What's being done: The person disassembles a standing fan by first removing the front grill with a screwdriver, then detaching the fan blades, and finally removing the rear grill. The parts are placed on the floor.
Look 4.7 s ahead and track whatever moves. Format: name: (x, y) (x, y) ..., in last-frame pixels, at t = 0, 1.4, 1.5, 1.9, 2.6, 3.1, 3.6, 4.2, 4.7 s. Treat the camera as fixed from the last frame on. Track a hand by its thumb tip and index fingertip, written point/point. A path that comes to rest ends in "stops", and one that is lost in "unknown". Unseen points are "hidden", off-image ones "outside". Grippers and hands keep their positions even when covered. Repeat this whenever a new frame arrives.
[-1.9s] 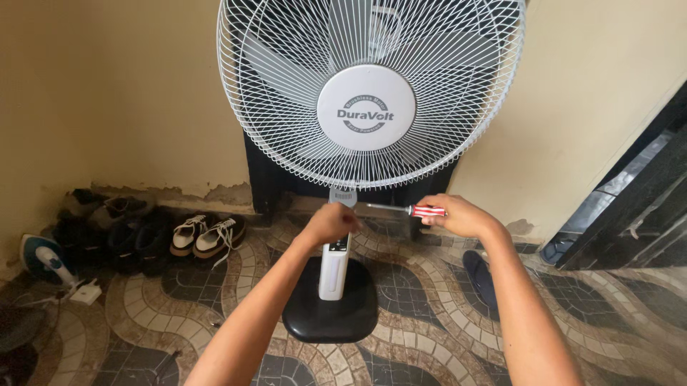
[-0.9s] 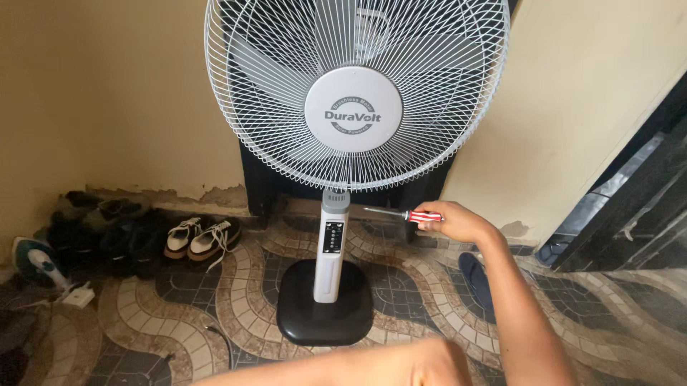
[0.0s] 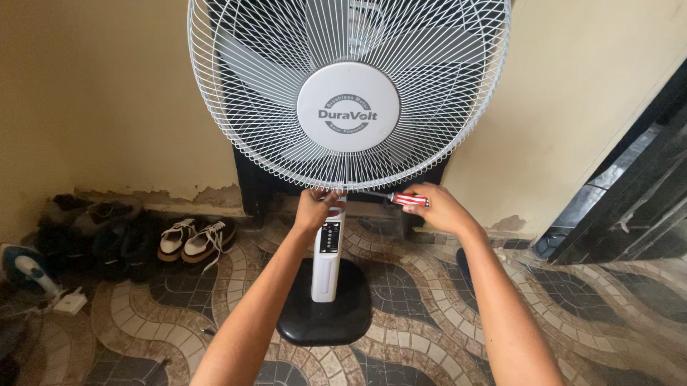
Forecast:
right hand: (405, 209)/(406, 197) (404, 201)/(415, 187) (404, 198)/(417, 182) (415, 186)/(419, 191) (419, 194)/(419, 182) (421, 188)/(422, 173) (421, 188)/(419, 193) (412, 200)/(420, 197) (421, 195)/(420, 183)

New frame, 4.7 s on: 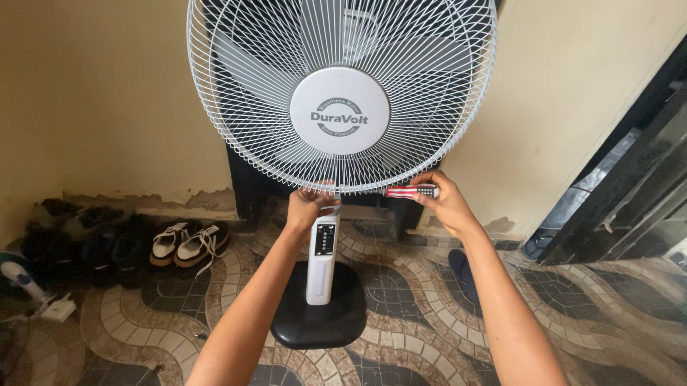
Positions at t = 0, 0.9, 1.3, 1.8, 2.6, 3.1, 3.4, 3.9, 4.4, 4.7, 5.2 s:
right hand: (413, 196)/(412, 184) (415, 193)/(406, 204) (407, 207)/(408, 192) (404, 201)/(407, 184) (401, 216)/(409, 204) (400, 205)/(412, 189) (404, 201)/(405, 199) (406, 198)/(406, 199) (409, 200)/(409, 199) (406, 204)/(412, 185) (405, 207)/(404, 188)

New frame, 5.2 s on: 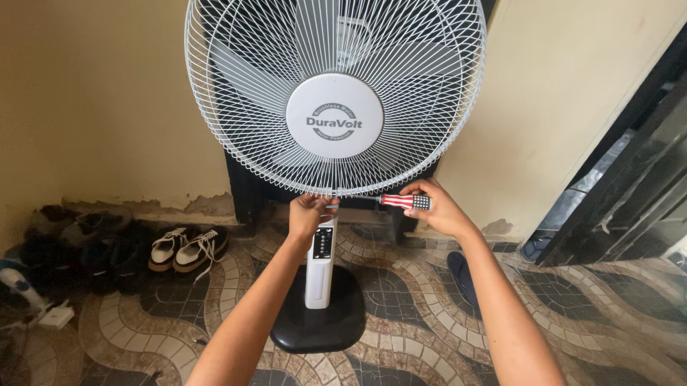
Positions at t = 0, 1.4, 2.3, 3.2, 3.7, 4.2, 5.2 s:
right hand: (404, 212)/(403, 193) (402, 208)/(410, 191) (401, 203)/(405, 197) (399, 207)/(407, 198) (400, 205)/(406, 201) (398, 212)/(403, 199) (398, 215)/(400, 207)

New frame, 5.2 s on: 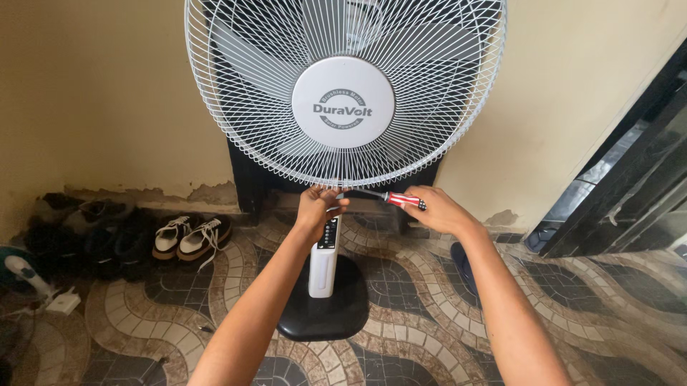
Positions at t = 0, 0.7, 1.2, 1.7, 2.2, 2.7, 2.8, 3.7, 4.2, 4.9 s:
right hand: (402, 207)/(405, 199) (407, 204)/(411, 189) (414, 211)/(409, 194) (411, 207)/(408, 192) (413, 207)/(412, 192) (409, 201)/(411, 195) (410, 200)/(412, 193) (406, 211)/(411, 197) (408, 207)/(414, 185) (412, 207)/(411, 193)

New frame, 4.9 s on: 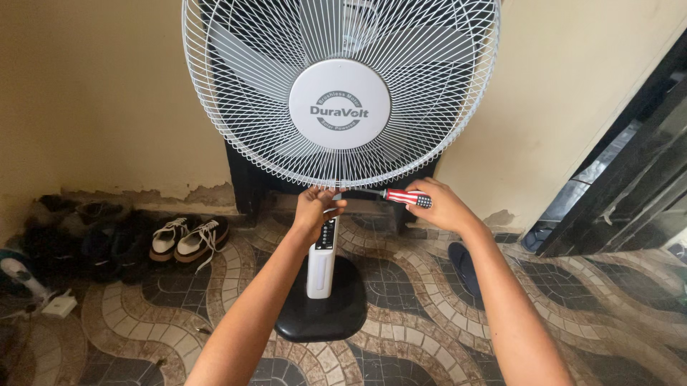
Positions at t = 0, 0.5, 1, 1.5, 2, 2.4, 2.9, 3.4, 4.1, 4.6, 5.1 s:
screwdriver with red and white flag-pattern handle: (392, 194) (389, 192) (391, 187) (424, 186) (475, 131) (476, 134) (479, 137) (471, 139) (480, 157) (523, 211) (546, 236)
white wire front fan grill with DuraVolt badge: (339, 104) (339, 104) (339, 104) (339, 104) (332, 104) (337, 107) (333, 105) (332, 109) (347, 153) (388, 205) (428, 275)
white plastic grill retaining ring: (340, 56) (340, 56) (340, 56) (340, 56) (338, 51) (341, 50) (338, 52) (327, 50) (348, 85) (381, 134) (431, 204)
left hand: (330, 191)/(334, 192) (330, 191)/(333, 191) (330, 191)/(335, 192) (315, 185)/(319, 181) (216, 128)/(204, 118) (235, 128)/(209, 123) (255, 129)/(196, 110) (253, 128)/(198, 110) (264, 166)/(206, 131) (308, 215)/(261, 174) (348, 269)/(322, 226)
right hand: (409, 207)/(408, 193) (405, 197)/(405, 186) (412, 195)/(415, 178) (429, 205)/(432, 201) (449, 141)/(452, 123) (440, 138)/(450, 124) (437, 137)/(452, 125) (434, 137)/(449, 125) (454, 169)/(462, 150) (512, 217)/(500, 205) (543, 263)/(522, 232)

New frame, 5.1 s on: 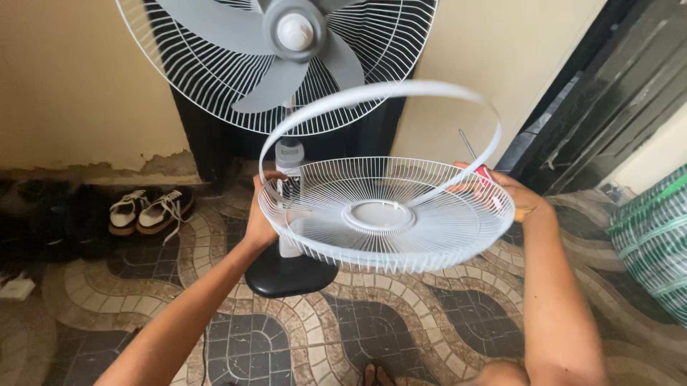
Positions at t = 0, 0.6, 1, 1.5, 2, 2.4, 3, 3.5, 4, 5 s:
screwdriver with red and white flag-pattern handle: (481, 172) (489, 184) (479, 206) (476, 209) (478, 212) (492, 213) (459, 266) (448, 317) (445, 289) (343, 200)
white wire front fan grill with DuraVolt badge: (380, 216) (399, 229) (392, 241) (395, 241) (400, 247) (411, 227) (392, 268) (386, 284) stops
white plastic grill retaining ring: (380, 150) (390, 211) (388, 223) (394, 230) (370, 262) (382, 290) stops
left hand: (304, 213)/(276, 176) (336, 233)/(308, 197) (340, 237)/(313, 207) (317, 234)/(319, 222) (324, 260)/(324, 257) (334, 287)/(335, 288) (339, 286)/(339, 285) (344, 292)/(341, 284) (397, 287)/(395, 288) (277, 191)/(273, 195)
right hand: (478, 196)/(463, 171) (488, 189)/(469, 189) (469, 211)/(457, 210) (467, 218)/(460, 211) (469, 222)/(465, 203) (480, 221)/(480, 209) (443, 271)/(445, 264) (437, 307)/(446, 302) (440, 298)/(449, 293) (353, 210)/(353, 198)

